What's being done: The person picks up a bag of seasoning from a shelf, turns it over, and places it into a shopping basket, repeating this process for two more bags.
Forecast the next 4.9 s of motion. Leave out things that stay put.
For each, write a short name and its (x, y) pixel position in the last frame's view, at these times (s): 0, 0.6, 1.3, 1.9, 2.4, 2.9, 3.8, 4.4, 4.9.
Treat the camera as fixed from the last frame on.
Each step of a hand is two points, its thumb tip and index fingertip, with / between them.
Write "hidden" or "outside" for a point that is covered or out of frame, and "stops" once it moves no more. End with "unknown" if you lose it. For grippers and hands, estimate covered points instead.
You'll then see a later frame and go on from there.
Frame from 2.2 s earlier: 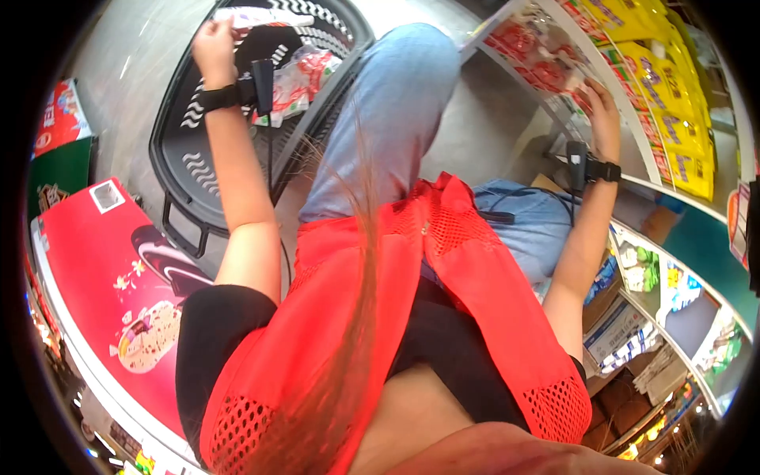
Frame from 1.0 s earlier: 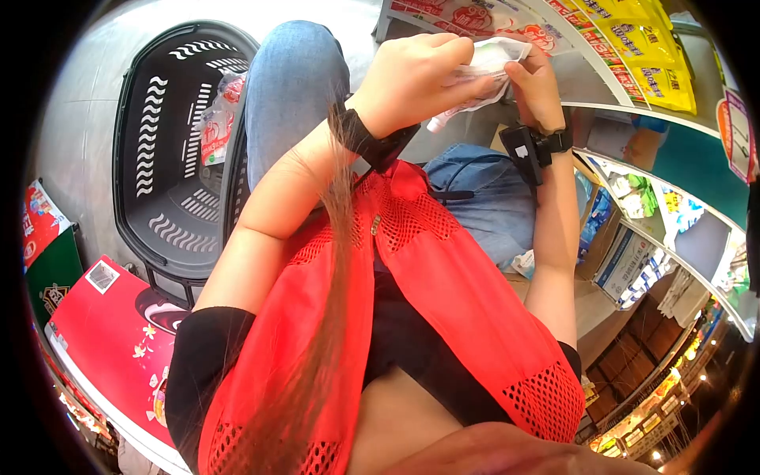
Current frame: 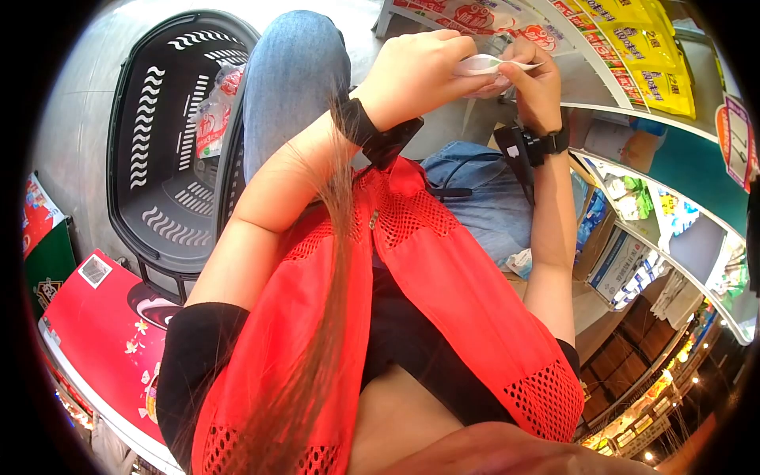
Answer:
red and white spouted seasoning pouch: (484, 71) (482, 79) (470, 53) (482, 41) (480, 66) (498, 56) (481, 38) (486, 35) (475, 44)
left hand: (479, 69)/(468, 50) (483, 68)/(467, 62) (459, 29)/(456, 31) (426, 10)/outside (450, 62)/(482, 46) (451, 51)/(465, 39) (457, 22)/(468, 19) (479, 50)/(487, 33) (474, 60)/(474, 43)
right hand: (497, 61)/(513, 66) (505, 56)/(510, 48) (473, 87)/(473, 60) (498, 52)/(491, 47) (492, 55)/(474, 53) (546, 38)/(489, 40) (505, 58)/(502, 44) (516, 58)/(514, 41) (507, 65)/(499, 49)

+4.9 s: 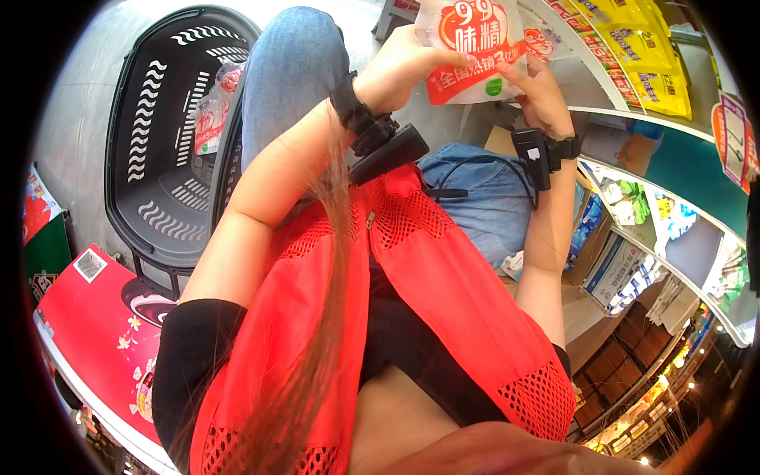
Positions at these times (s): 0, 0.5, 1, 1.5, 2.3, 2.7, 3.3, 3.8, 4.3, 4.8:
red and white spouted seasoning pouch: (471, 43) (475, 48) (478, 52) (478, 60) (475, 69) (475, 70) (474, 71) (475, 74) (474, 67) (494, 79)
left hand: (471, 57)/(470, 42) (476, 67)/(474, 51) (478, 64)/(477, 48) (480, 65)/(478, 54) (476, 53)/(476, 46) (476, 49)/(475, 46) (474, 43)/(475, 42) (475, 52)/(474, 47) (477, 42)/(479, 40) (494, 50)/(492, 51)
right hand: (503, 63)/(496, 48) (488, 70)/(481, 54) (487, 71)/(479, 55) (493, 66)/(483, 52) (498, 56)/(485, 49) (502, 53)/(488, 49) (502, 52)/(488, 49) (505, 53)/(493, 46) (505, 42)/(492, 36) (527, 62)/(511, 62)

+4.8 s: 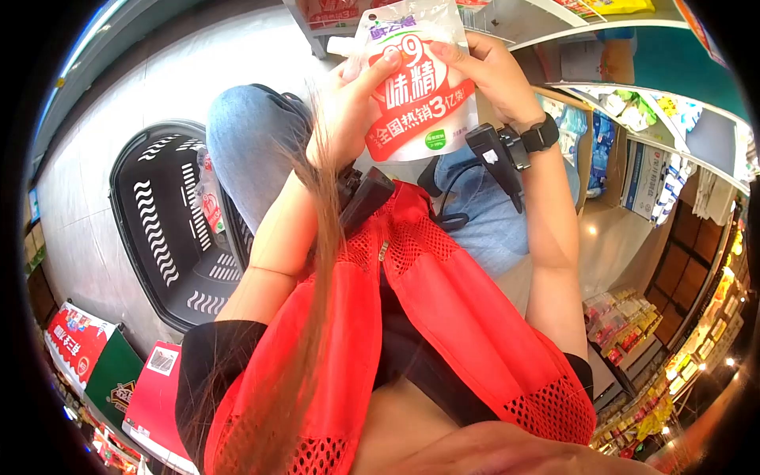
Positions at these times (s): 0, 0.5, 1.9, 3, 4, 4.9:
red and white spouted seasoning pouch: (414, 81) (428, 85) (431, 73) (427, 75) (412, 61) (421, 65)
left hand: (395, 55)/(400, 50) (409, 61)/(409, 55) (420, 81)/(422, 73) (426, 79)/(422, 74) (414, 74)/(422, 60) (426, 93)/(427, 69)
right hand: (435, 46)/(425, 49) (447, 54)/(433, 45) (451, 81)/(443, 71) (446, 82)/(439, 73) (466, 64)/(444, 77) (455, 83)/(450, 85)

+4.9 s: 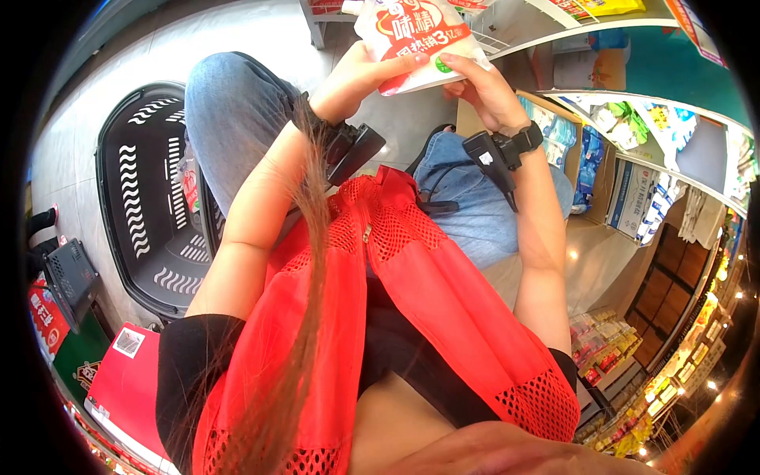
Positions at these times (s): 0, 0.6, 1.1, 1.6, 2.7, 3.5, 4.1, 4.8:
left hand: (417, 59)/(421, 42) (419, 59)/(424, 42) (414, 47)/(422, 45) (405, 42)/(412, 31) (421, 64)/(425, 53) (423, 65)/(424, 53) (422, 57)/(425, 48) (408, 40)/(414, 41)
right hand: (447, 54)/(442, 59) (444, 50)/(433, 43) (451, 50)/(438, 40) (441, 55)/(433, 39) (452, 53)/(437, 49) (447, 59)/(443, 48) (442, 61)/(437, 46) (440, 55)/(439, 52)

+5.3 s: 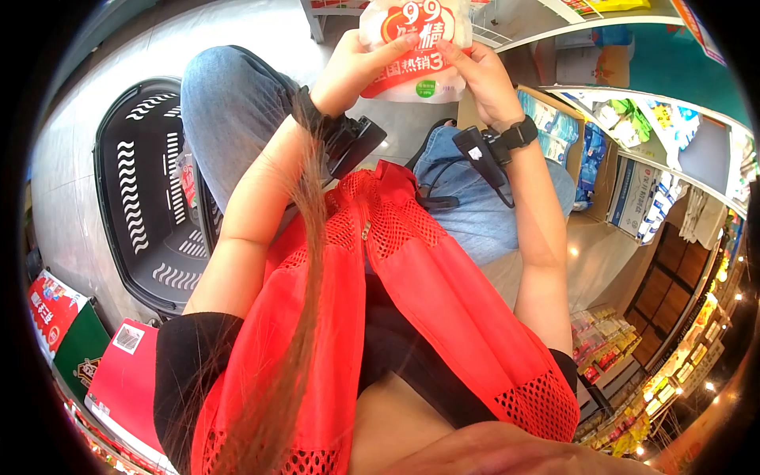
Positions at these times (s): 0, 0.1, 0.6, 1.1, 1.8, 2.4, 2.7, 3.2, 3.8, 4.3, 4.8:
red and white spouted seasoning pouch: (414, 42) (418, 48) (426, 51) (424, 56) (420, 59) (425, 66) (422, 67) (417, 63) (416, 63) stops
left hand: (411, 38)/(417, 37) (414, 42)/(417, 40) (420, 48)/(421, 48) (412, 40)/(414, 37) (418, 50)/(415, 41) (420, 49)/(416, 44) (417, 48)/(415, 42) (419, 49)/(414, 45) (411, 48)/(415, 42) (418, 53)/(422, 46) (419, 51)/(421, 46)

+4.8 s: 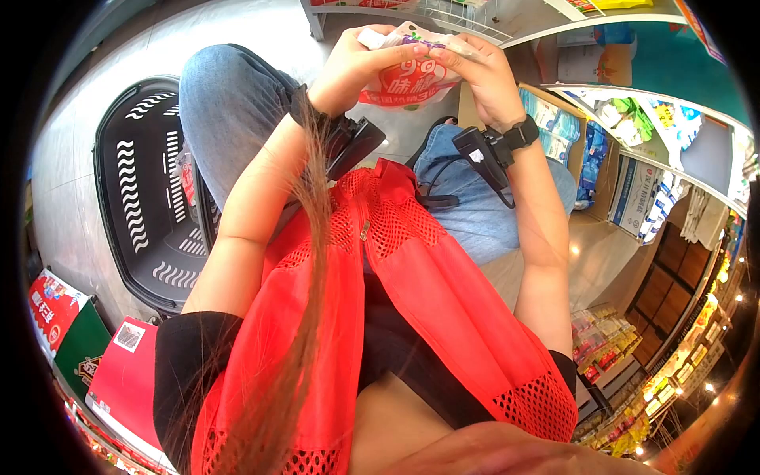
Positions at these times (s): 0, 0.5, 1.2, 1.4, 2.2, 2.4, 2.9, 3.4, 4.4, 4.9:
red and white spouted seasoning pouch: (411, 65) (440, 50) (438, 37) (431, 42) (423, 45) (427, 42) (427, 42) (429, 49) (416, 48) (421, 55)
left hand: (417, 49)/(419, 43) (421, 52)/(420, 43) (418, 49)/(413, 56) (416, 47)/(411, 55) (414, 46)/(411, 53) (418, 49)/(410, 52) (422, 54)/(413, 53) (419, 47)/(417, 54) (398, 42)/(405, 36) (412, 49)/(415, 39)
right hand: (437, 51)/(434, 47) (470, 32)/(462, 21) (459, 43)/(449, 34) (453, 42)/(438, 38) (443, 48)/(432, 50) (443, 49)/(434, 49) (442, 48)/(433, 47) (446, 45)/(437, 42) (436, 52)/(427, 45) (448, 41)/(435, 37)

